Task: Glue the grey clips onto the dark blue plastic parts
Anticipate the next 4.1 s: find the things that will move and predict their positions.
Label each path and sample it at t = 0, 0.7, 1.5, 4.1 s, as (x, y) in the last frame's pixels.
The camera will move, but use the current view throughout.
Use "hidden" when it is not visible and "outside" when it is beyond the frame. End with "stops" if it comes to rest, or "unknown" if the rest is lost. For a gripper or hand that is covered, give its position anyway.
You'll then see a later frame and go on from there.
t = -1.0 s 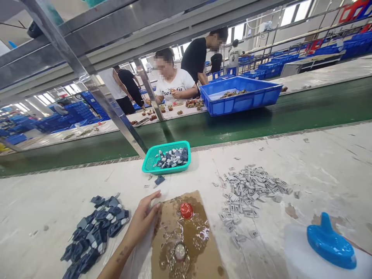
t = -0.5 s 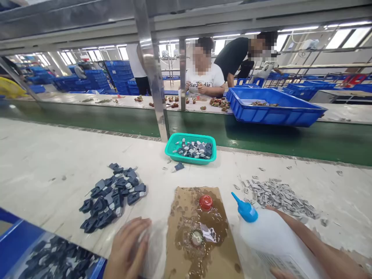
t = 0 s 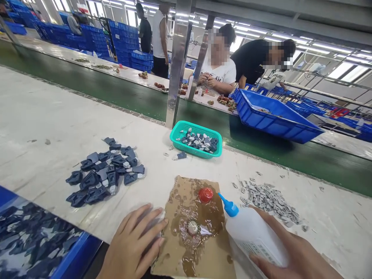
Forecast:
white glue bottle with blue nozzle: hidden (245, 233) (245, 232) (241, 158)

